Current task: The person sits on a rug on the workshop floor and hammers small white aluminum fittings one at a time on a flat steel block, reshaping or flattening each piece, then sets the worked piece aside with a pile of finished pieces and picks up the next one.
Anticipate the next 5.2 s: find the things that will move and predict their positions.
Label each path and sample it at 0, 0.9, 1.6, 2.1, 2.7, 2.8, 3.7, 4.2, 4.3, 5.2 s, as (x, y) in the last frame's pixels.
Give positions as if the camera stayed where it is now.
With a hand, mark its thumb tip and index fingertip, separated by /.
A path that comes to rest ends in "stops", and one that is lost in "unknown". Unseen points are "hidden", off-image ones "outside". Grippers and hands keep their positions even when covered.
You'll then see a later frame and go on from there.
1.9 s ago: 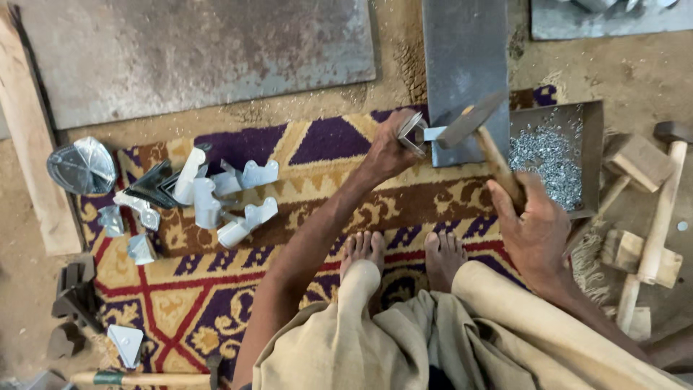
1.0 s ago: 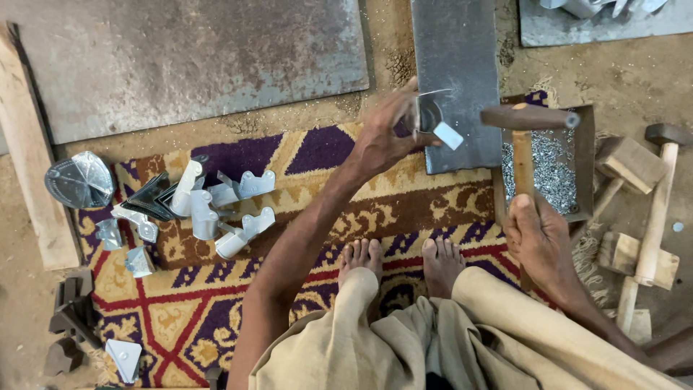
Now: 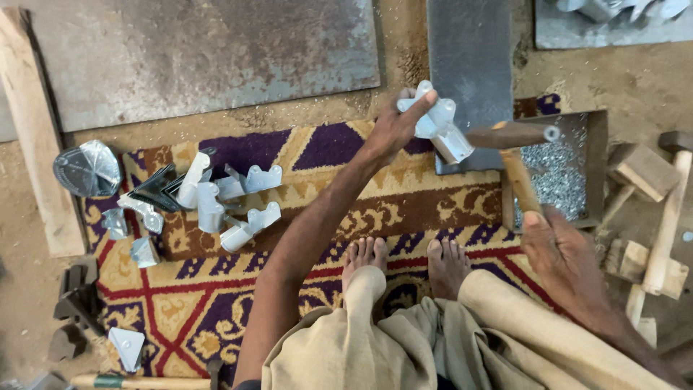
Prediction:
cross-peen hammer with wooden handle: (520, 175) (500, 171) (501, 159) stops
white aluminum tube fitting with lobed flanges: (439, 125) (388, 167) (301, 200) (252, 218) stops
white aluminum tube fitting with lobed flanges: hidden outside outside outside (526, 17) (529, 17) (368, 135) (362, 162) (365, 171) (378, 191)
white aluminum tube fitting with lobed flanges: hidden outside outside outside (550, 41) stops
left hand: (428, 96)/(426, 104) (409, 129)/(403, 152) (321, 176)/(304, 145) (412, 137)/(399, 124) (401, 158)/(394, 156) (401, 159)/(394, 156) (359, 130)/(364, 130) (346, 137)/(363, 142) (352, 144)/(370, 154) (388, 179)/(382, 173)
right hand: (531, 219)/(516, 216) (497, 188)/(489, 207) (548, 44)/(568, 7) (548, 42)/outside (522, 52)/(527, 16) (532, 42)/(537, 15) (521, 141)/(523, 134) (541, 142)/(548, 143) (511, 154)/(532, 140) (440, 180)/(460, 144)

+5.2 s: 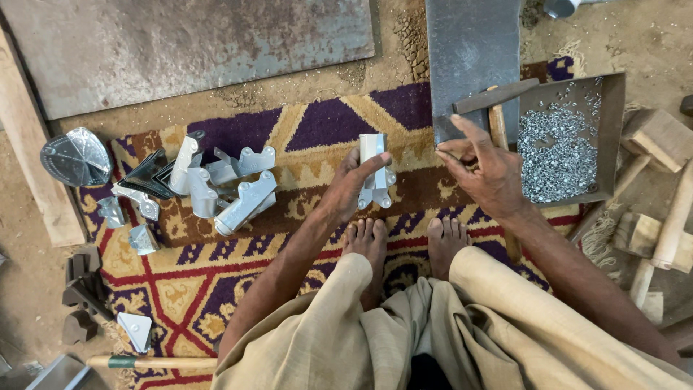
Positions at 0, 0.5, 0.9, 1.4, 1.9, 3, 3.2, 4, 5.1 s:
cross-peen hammer with wooden handle: (498, 132) (498, 132) (498, 132) (498, 132) (498, 132) (498, 132) (498, 132) (498, 132) (504, 188)
white aluminum tube fitting with lobed flanges: (375, 170) (415, 192) (437, 216) (448, 232) (445, 213) (470, 209) (469, 203) (417, 168) (425, 155)
left hand: (384, 158)/(380, 151) (426, 232)/(404, 147) (442, 213)/(439, 159) (450, 207)/(450, 188) (446, 192)/(452, 168) (470, 237)/(461, 192) (476, 227)/(463, 199) (423, 182)/(412, 162) (430, 171)/(422, 152)
right hand: (440, 157)/(460, 117) (445, 173)/(444, 148) (467, 182)/(456, 199) (488, 195)/(467, 211) (482, 189)/(465, 199) (503, 136)/(499, 149) (515, 138)/(495, 148) (489, 175)/(521, 157) (510, 220)/(507, 223)

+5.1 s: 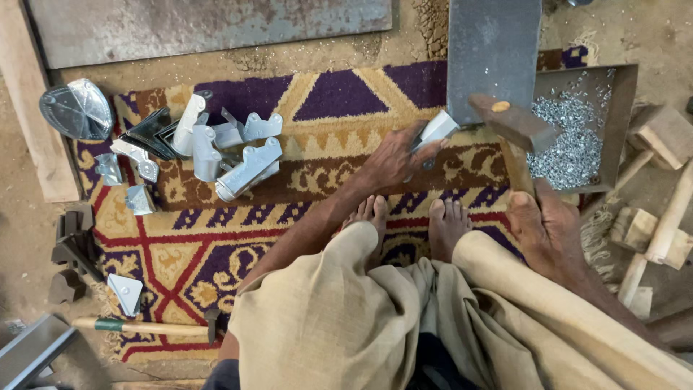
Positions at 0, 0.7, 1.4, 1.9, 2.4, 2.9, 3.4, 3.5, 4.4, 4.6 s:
cross-peen hammer with wooden handle: (516, 157) (528, 162) (501, 160) (496, 145) (647, 211) (504, 156) (494, 143) (550, 97) (507, 117) (510, 118)
white aluminum tube fitting with lobed flanges: (435, 131) (435, 131) (436, 129) (432, 128) (435, 131) (434, 128) (435, 125) (433, 126) (411, 126) (383, 121)
left hand: (440, 146)/(432, 129) (438, 147)/(430, 131) (439, 148)/(431, 124) (441, 150)/(429, 121) (438, 152)/(430, 126) (440, 149)/(431, 125) (437, 149)/(427, 118) (437, 146)/(425, 115) (419, 148)/(404, 106) (396, 102)/(388, 91)
right hand: (517, 195)/(512, 201) (526, 191)/(521, 181) (501, 198)/(497, 180) (504, 177)/(524, 173) (554, 205)/(544, 198) (523, 196)/(514, 171) (493, 177)/(497, 197) (553, 165)/(535, 192) (507, 152)/(498, 176) (495, 146)/(517, 131)

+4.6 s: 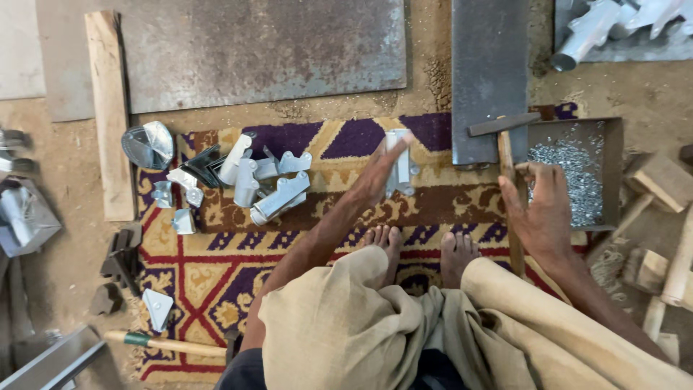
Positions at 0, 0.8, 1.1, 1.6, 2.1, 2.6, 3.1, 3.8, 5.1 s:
cross-peen hammer with wooden handle: (506, 160) (506, 160) (506, 160) (505, 145) (593, 111) (514, 130) (508, 129) (483, 118) (513, 120)
white aluminum tube fitting with lobed flanges: (398, 163) (434, 182) (425, 196) (472, 145) (475, 99) (474, 98) (473, 100) (443, 119) (440, 146)
left hand: (409, 146)/(404, 138) (437, 148)/(420, 140) (435, 158)/(437, 172) (474, 160)/(472, 121) (489, 109)/(472, 75) (481, 109)/(480, 75) (475, 109)/(472, 72) (447, 135)/(439, 108) (446, 152)/(445, 141)
right hand: (496, 184)/(516, 172) (446, 179)/(450, 177) (444, 187)/(444, 190) (513, 162)/(507, 165) (575, 183)/(566, 208) (529, 188)/(526, 211) (521, 186)/(520, 207) (503, 177)/(499, 190) (561, 209)/(563, 204)

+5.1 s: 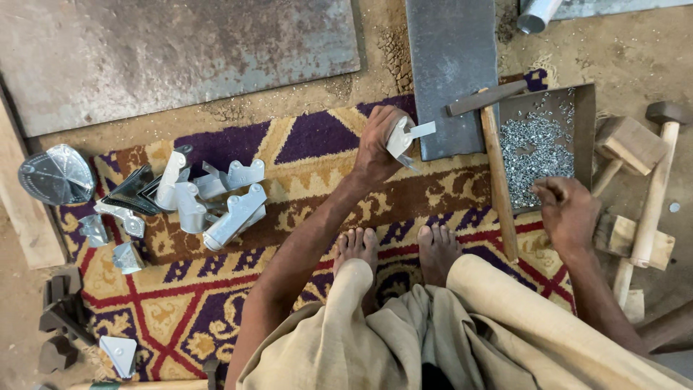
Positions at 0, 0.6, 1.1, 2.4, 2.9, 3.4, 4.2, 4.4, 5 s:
cross-peen hammer with wooden handle: (493, 146) (493, 146) (493, 146) (476, 150) (482, 149) (471, 153) (502, 141) (535, 145) (499, 163)
white aluminum tube fitting with lobed flanges: (405, 136) (393, 128) (402, 131) (403, 131) (404, 126) (407, 122) (435, 109) (427, 106) (419, 115)
left hand: (413, 142)/(411, 131) (404, 133)/(398, 121) (414, 139)/(412, 129) (408, 133)/(408, 130) (413, 137)/(409, 125) (418, 132)/(410, 105) (438, 108)/(430, 86) (411, 70)/(408, 77) (408, 83)/(409, 93)
right hand: (535, 185)/(536, 180) (429, 124)/(446, 88) (489, 156)/(537, 137) (490, 190)/(479, 196) (471, 190)/(482, 208) (485, 193)/(490, 201) (506, 186)/(498, 211) (537, 207)/(515, 223) (517, 209)/(515, 210)

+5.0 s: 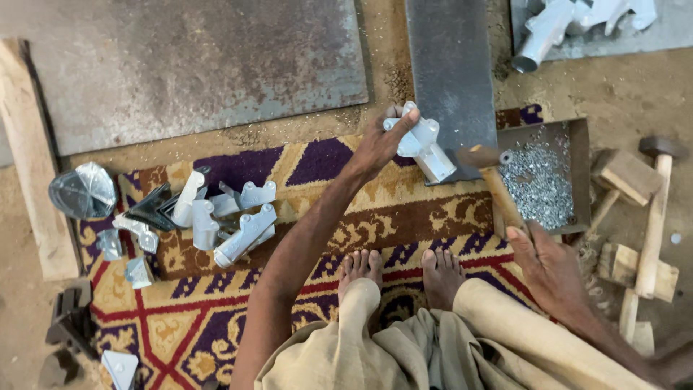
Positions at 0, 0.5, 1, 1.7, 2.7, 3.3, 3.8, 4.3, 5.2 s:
cross-peen hammer with wooden handle: (498, 190) (487, 173) stops
white aluminum tube fitting with lobed flanges: (422, 144) (376, 161) (283, 207) (168, 263) stops
white aluminum tube fitting with lobed flanges: (544, 35) (544, 35) (558, 25) (385, 151) (360, 219) (365, 201) (354, 203) (370, 213) (421, 234)
left hand: (413, 116)/(414, 125) (344, 121)/(372, 136) (253, 207)/(208, 178) (338, 130)/(360, 127) (352, 260)/(328, 206) (365, 214)/(338, 185) (341, 197)/(349, 187) (374, 212)/(363, 188) (421, 230)/(418, 190)
right hand: (518, 235)/(517, 236) (527, 159)/(517, 166) (521, 68)/(549, 59) (554, 146)/(555, 143) (533, 165)/(541, 160) (439, 195)/(456, 163) (431, 192)/(446, 160) (432, 190)/(447, 157) (433, 211)/(433, 221)

